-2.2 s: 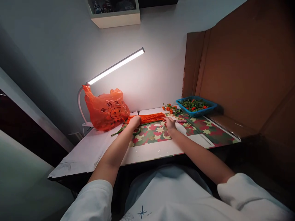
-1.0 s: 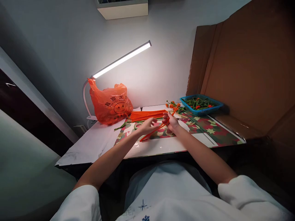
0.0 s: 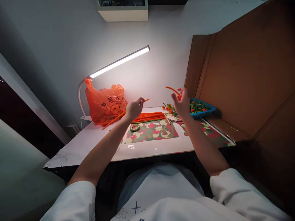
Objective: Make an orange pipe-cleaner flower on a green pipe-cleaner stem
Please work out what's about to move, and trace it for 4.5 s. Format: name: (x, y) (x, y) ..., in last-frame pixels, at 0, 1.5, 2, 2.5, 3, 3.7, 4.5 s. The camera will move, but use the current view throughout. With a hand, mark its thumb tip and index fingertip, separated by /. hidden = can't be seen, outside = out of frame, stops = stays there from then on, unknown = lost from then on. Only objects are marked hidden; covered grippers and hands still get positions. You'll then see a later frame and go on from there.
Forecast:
orange pipe cleaner: (124, 114) (130, 133) (132, 129) stops
orange pipe cleaner: (180, 96) (170, 122) stops
left hand: (142, 102)/(144, 101) (153, 120)/(152, 122) (155, 125)/(153, 127) (153, 125)/(151, 127) (155, 125)/(153, 126) (155, 126)/(153, 128) (153, 124)/(151, 127)
right hand: (172, 93)/(175, 91) (155, 119)/(159, 126) (154, 126)/(161, 126) (154, 126)/(159, 128) (154, 126)/(156, 128) (154, 128)/(156, 128) (154, 124)/(156, 126)

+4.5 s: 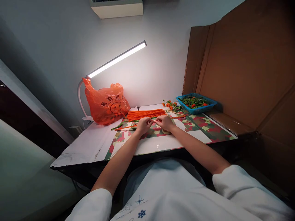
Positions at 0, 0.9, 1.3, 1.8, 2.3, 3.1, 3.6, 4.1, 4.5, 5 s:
orange pipe cleaner: (172, 118) (178, 125) (177, 121) (177, 121) (177, 122) (175, 120) (175, 119) (174, 117) stops
left hand: (154, 121)/(152, 124) (155, 121)/(154, 123) (155, 121)/(153, 124) (153, 120)/(153, 118) (153, 119)/(155, 120) (153, 124)/(155, 124) (155, 123)/(155, 124) (155, 119)/(152, 122) stops

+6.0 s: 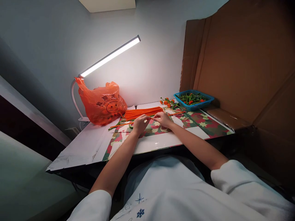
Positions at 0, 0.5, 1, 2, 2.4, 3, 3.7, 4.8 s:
orange pipe cleaner: (171, 115) (170, 108) (171, 116) (170, 109) (172, 118) (173, 120) (173, 115) (175, 121)

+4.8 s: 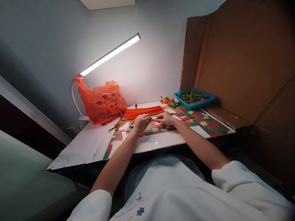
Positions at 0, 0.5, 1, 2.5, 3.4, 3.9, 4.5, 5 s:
orange pipe cleaner: (131, 122) (130, 129) (130, 119) (130, 124) (131, 126) (130, 126) (131, 129) (130, 130)

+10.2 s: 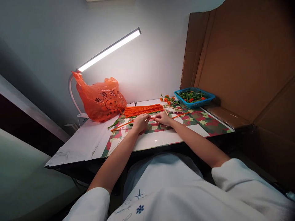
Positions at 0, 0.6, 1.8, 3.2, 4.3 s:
orange pipe cleaner: (130, 123) (129, 124) (136, 112) (148, 112) (171, 107)
orange pipe cleaner: (173, 117) (174, 116) (174, 109) (185, 114) (206, 115)
left hand: (150, 118)/(151, 119) (150, 118)/(150, 120) (137, 112)/(136, 116) (144, 113)/(143, 117) (157, 110)/(158, 111)
right hand: (156, 120)/(154, 122) (156, 119)/(156, 121) (170, 105)/(175, 111) (156, 111)/(155, 107) (167, 102)/(167, 107)

